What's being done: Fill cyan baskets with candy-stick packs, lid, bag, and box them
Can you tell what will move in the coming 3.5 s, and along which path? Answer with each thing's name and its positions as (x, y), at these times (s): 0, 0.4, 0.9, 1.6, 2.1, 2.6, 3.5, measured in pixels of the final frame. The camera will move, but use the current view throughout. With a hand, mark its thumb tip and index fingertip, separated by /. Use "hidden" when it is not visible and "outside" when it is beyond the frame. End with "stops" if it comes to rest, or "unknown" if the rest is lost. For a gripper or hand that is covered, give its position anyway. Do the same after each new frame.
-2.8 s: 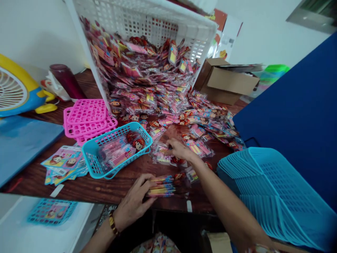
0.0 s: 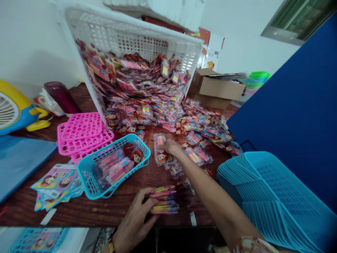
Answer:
pink candy-stick pack: (160, 149) (164, 147) (161, 146) (165, 143) (158, 185) hidden hidden
right hand: (157, 148)/(164, 145) (165, 148)/(166, 144) (165, 148)/(161, 145) (166, 148)/(165, 143) (164, 188)/(162, 187) (158, 161)/(158, 166) (176, 142)/(176, 139)

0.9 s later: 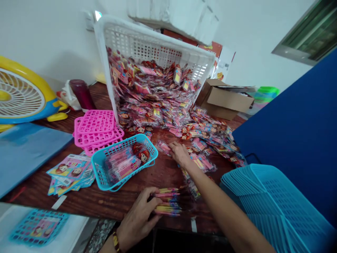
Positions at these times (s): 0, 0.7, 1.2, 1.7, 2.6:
pink candy-stick pack: (166, 149) (171, 147) (164, 186) hidden hidden
right hand: (170, 151)/(167, 148) (172, 152)/(171, 146) (168, 189)/(167, 188) (164, 163)/(164, 168) (182, 146)/(182, 143)

